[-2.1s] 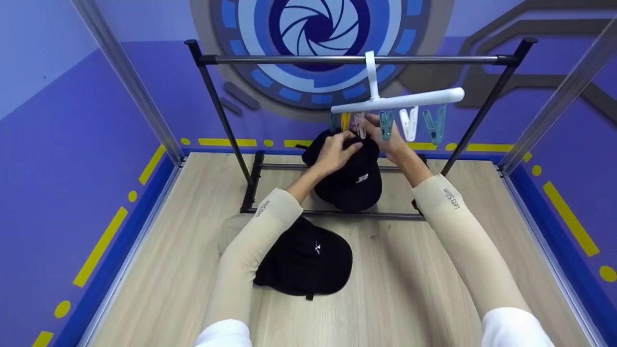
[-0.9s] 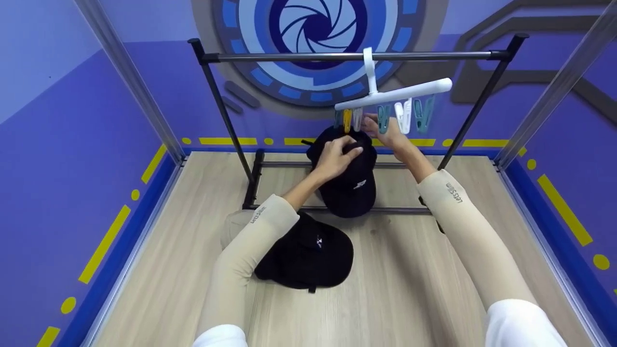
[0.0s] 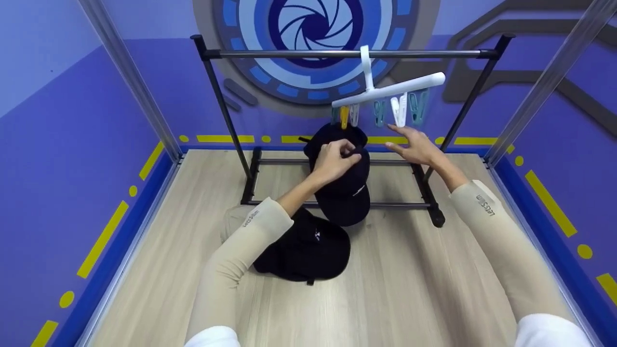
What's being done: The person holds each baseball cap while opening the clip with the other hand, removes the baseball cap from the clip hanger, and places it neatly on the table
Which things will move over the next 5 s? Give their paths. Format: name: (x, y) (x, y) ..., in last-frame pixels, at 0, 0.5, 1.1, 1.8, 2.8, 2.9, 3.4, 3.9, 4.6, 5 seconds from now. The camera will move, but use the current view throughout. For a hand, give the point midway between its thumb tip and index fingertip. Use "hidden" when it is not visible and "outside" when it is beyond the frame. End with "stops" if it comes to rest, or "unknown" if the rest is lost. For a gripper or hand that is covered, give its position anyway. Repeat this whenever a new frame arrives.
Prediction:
black baseball cap with white logo: (344, 189) (347, 204) (345, 224) (341, 238) (337, 244) (338, 245) (347, 246) (337, 244) stops
left hand: (361, 158) (365, 173) (363, 194) (345, 206) (316, 225) (318, 225) (326, 223) (311, 219) (318, 207) (330, 164)
right hand: (390, 138) (397, 146) (400, 155) (401, 162) (401, 169) (400, 169) (397, 172) (397, 175) (389, 174) (375, 165)

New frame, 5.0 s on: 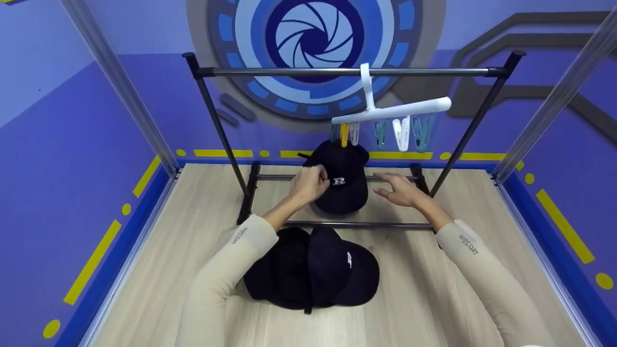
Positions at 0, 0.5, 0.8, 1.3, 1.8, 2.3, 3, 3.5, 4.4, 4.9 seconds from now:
black baseball cap with white R: (340, 177) (340, 177) (341, 177) (338, 183) (338, 185) (341, 185) (365, 187) (381, 195) (400, 251) (400, 271)
left hand: (329, 184) (345, 141) (350, 134) (351, 135) (349, 135) (345, 135) (324, 155) (308, 182) (281, 205) (279, 211)
right hand: (377, 185) (360, 157) (354, 148) (350, 149) (350, 160) (352, 162) (378, 159) (398, 163) (416, 216) (399, 234)

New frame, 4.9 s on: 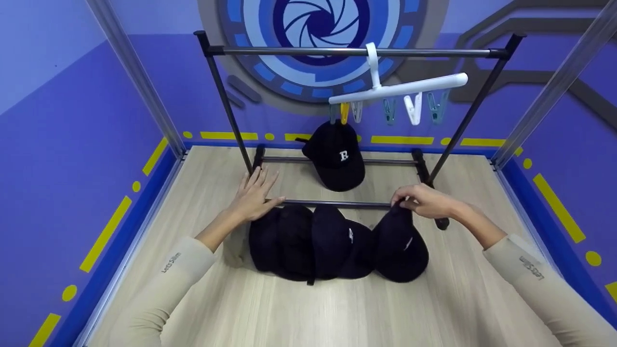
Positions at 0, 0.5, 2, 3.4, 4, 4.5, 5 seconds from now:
black baseball cap with white R: (399, 246) (387, 251) (370, 245) stops
white clip hanger with colored pegs: (387, 92) (387, 92) (387, 92) (387, 92) (387, 92) (389, 94) (398, 87)
left hand: (285, 188) (280, 193) (278, 197) (313, 159) (333, 115) (337, 112) (339, 120)
right hand: (399, 210) (374, 211) (346, 212) (355, 170) (359, 166) (360, 167) (353, 168)

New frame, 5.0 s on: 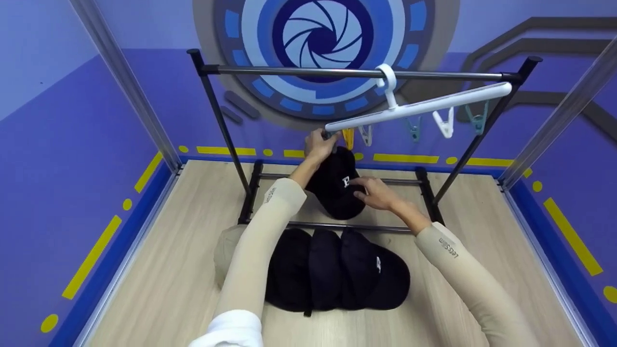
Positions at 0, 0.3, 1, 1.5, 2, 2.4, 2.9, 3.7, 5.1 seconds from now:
black baseball cap with white R: (336, 183) (328, 184) (318, 188) (313, 192) (317, 191) (320, 189) (334, 185) (361, 196) (399, 235)
left hand: (340, 140) (336, 142) (334, 144) (333, 145) (333, 142) (329, 137) (320, 132) (300, 170) (273, 202)
right hand: (354, 190) (350, 187) (336, 158) (332, 159) (335, 160) (340, 162) (356, 163) (385, 169) (420, 204)

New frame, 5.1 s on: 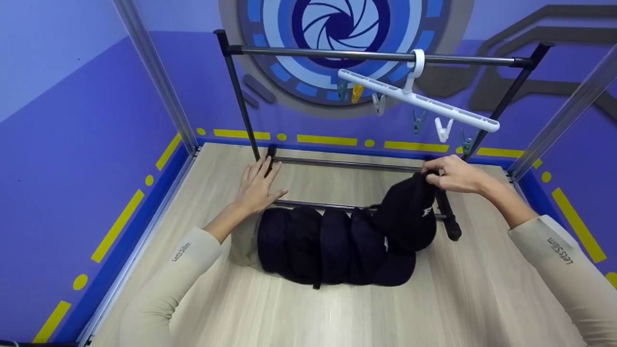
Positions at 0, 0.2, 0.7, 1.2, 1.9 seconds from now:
black baseball cap with white R: (408, 212) (408, 217) (420, 234) (418, 250) (416, 255)
right hand: (429, 183) (431, 190) (437, 207) (418, 225) (399, 229)

